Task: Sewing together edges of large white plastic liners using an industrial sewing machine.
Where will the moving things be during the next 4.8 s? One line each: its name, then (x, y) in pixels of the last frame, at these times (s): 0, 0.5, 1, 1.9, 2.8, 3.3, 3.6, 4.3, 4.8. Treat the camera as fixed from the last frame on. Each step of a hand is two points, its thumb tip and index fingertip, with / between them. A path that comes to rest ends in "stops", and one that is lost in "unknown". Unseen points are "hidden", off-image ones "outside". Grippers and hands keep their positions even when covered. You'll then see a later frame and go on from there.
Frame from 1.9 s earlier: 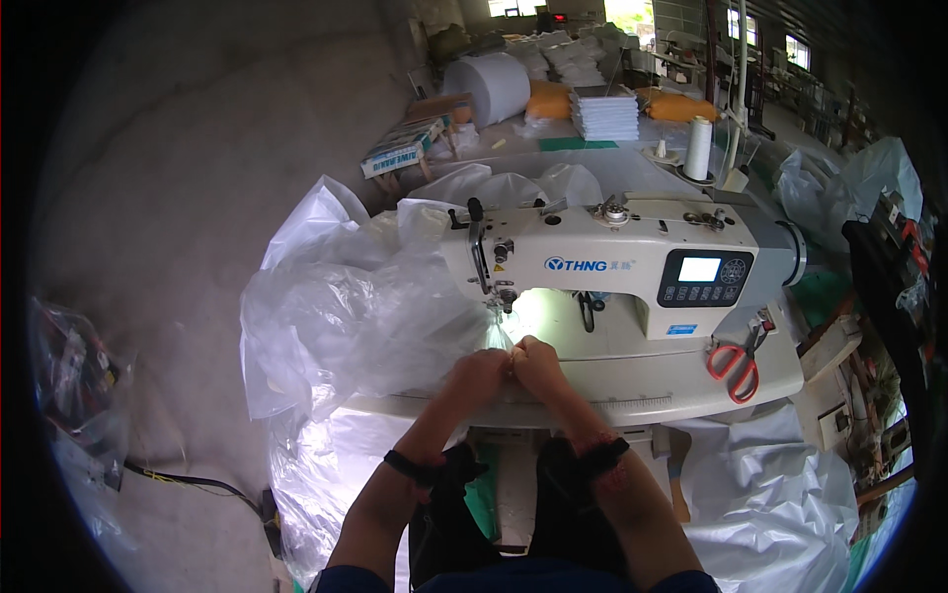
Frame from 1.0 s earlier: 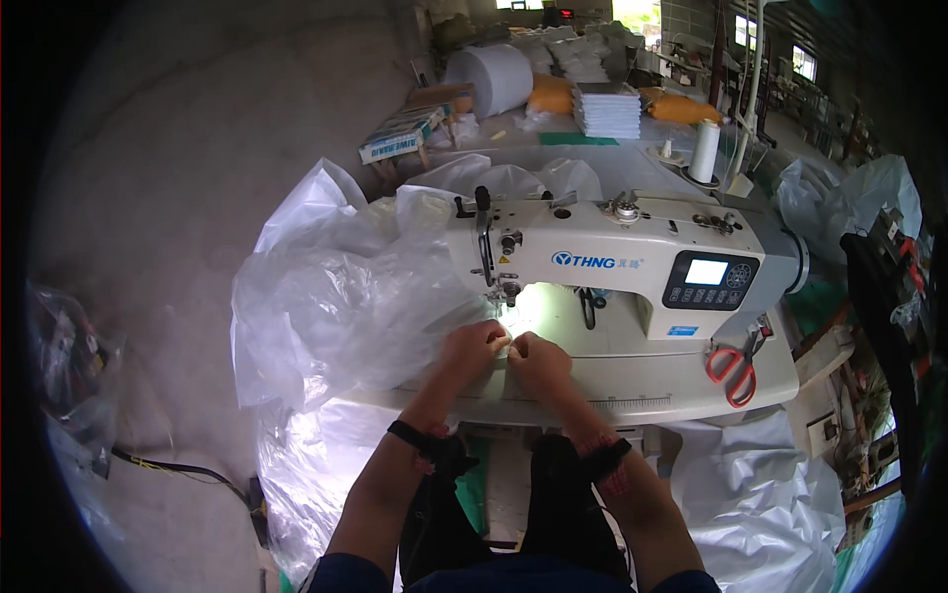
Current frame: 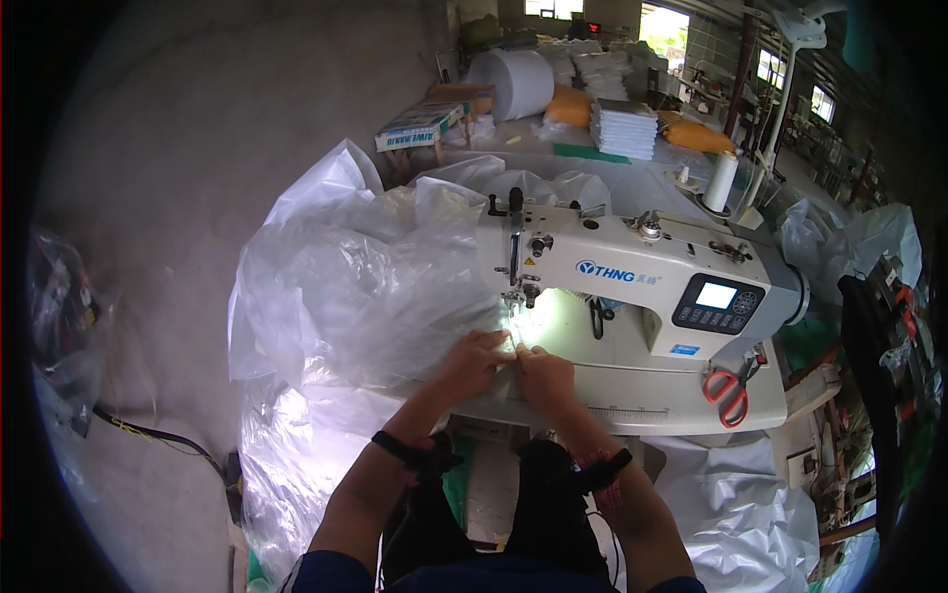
large translucent white plastic liner: (360, 282) (357, 273) (360, 273) (361, 273) (357, 274) (359, 274) (359, 261) (315, 343) (350, 362)
left hand: (493, 366)/(513, 352) (462, 341)/(466, 315) (489, 340)/(496, 333) (499, 325)/(493, 319) (491, 334)/(505, 322) (487, 329)/(498, 315) (390, 332)/(390, 322) (454, 476)/(450, 455) (275, 359)/(252, 368)
right hand: (521, 363)/(523, 348) (509, 361)/(514, 343) (524, 349)/(520, 341) (515, 322)/(522, 325) (529, 338)/(516, 321) (528, 337)/(521, 321) (525, 346)/(521, 334) (422, 454)/(422, 423) (648, 495)/(636, 474)

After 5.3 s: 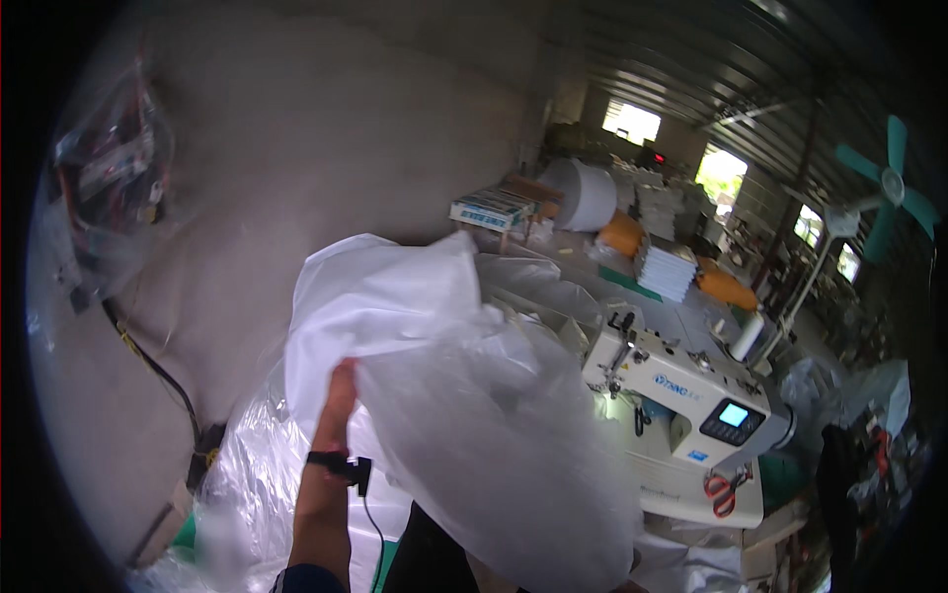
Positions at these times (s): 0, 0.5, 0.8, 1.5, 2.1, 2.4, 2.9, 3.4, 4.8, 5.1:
large translucent white plastic liner: (459, 400) (346, 405) (382, 437) (417, 432) (397, 443) (394, 439) (416, 452) (417, 443) (412, 455) (407, 454)
left hand: (349, 360)/(359, 360) (148, 395)/(143, 391) (360, 405)/(348, 377) (426, 345)/(418, 326) (450, 406)/(454, 394) (477, 441)/(485, 437) (508, 527)/(504, 526) (557, 423)/(565, 414) (560, 438)/(560, 431) (553, 472)/(552, 459)
right hand: (606, 591)/(602, 583) (432, 548)/(423, 542) (458, 544)/(449, 537) (450, 559)/(447, 553) (507, 530)/(499, 527) (508, 525)/(499, 524) (513, 506)/(500, 510) (534, 517)/(532, 507) (539, 534)/(551, 507) (529, 539)/(537, 512)

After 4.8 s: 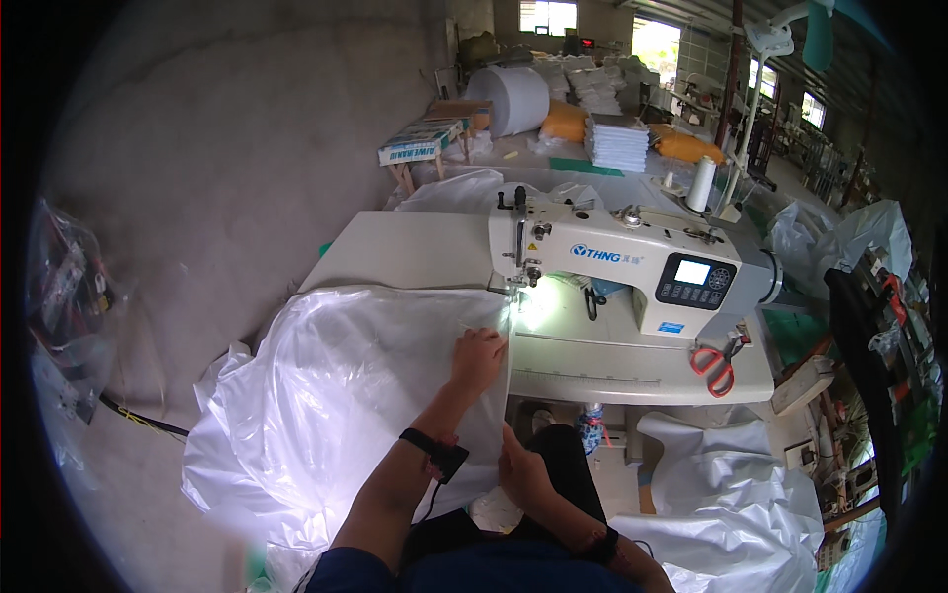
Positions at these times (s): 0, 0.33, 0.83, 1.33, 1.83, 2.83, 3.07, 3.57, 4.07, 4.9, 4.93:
large translucent white plastic liner: (353, 408) (353, 408) (352, 402) (353, 394) (358, 391) (382, 373) (374, 372) (368, 374) (373, 376) (379, 364) (380, 365)
left hand: (502, 345)/(501, 337) (506, 384)/(502, 371) (497, 428)/(489, 413) (440, 488)/(436, 485) (488, 480)/(483, 480) (410, 317)/(402, 299) (445, 350)/(438, 341) (438, 349)/(435, 347) (500, 401)/(500, 405) (505, 323)/(512, 314) (505, 323)/(512, 313)
right hand: (504, 457)/(508, 425) (502, 463)/(503, 432) (501, 418)/(498, 396) (505, 383)/(514, 358) (502, 390)/(517, 360) (484, 499)/(481, 500) (496, 439)/(495, 436) (484, 367)/(483, 347) (514, 401)/(522, 383) (523, 328)/(528, 325) (523, 327)/(527, 325)

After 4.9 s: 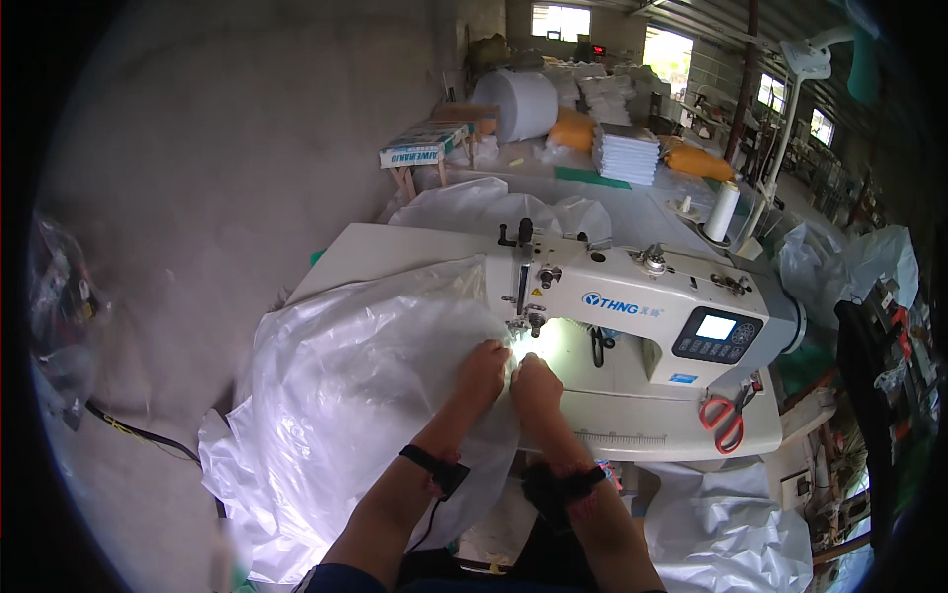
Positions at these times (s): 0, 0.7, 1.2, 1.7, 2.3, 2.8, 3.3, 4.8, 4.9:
large translucent white plastic liner: (363, 403) (363, 396) (359, 406) (360, 407) (361, 400) (357, 403) (371, 409) (352, 463) (354, 458)
left hand: (501, 363)/(509, 352) (492, 367)/(506, 351) (498, 367)/(511, 352) (500, 364)/(510, 356) (467, 383)/(471, 356) (404, 399)/(389, 372) (372, 338)/(361, 316) (347, 496)/(349, 493) (330, 511)/(341, 518)
right hand: (521, 370)/(526, 366) (506, 377)/(522, 372) (516, 370)/(527, 367) (521, 376)/(528, 361) (507, 381)/(517, 360) (477, 488)/(493, 486) (452, 539)/(447, 529) (475, 561)/(467, 552) (474, 554)/(469, 547)

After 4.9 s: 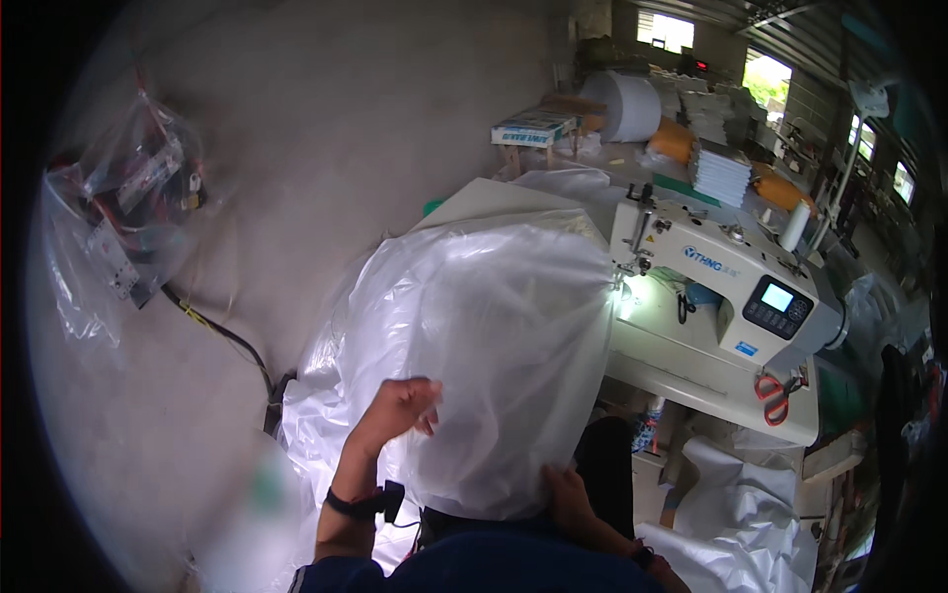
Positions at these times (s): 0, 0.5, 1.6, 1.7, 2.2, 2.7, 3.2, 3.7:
large translucent white plastic liner: (462, 359) (480, 361) (476, 347) (475, 344) (474, 317) (477, 308) (476, 299) (481, 287)
left hand: (436, 392)/(442, 403) (529, 500)/(532, 493) (510, 494)/(505, 490) (504, 487)/(500, 481) (470, 452)/(468, 455) (533, 439)/(529, 439) (562, 405)/(555, 405) (545, 358)/(543, 342)
right hand: (547, 468)/(540, 465) (557, 460)/(547, 461) (564, 431)/(579, 402) (563, 421)/(580, 392) (579, 378)/(599, 356) (585, 368)/(606, 346) (585, 366)/(607, 344) (599, 333)/(607, 326)

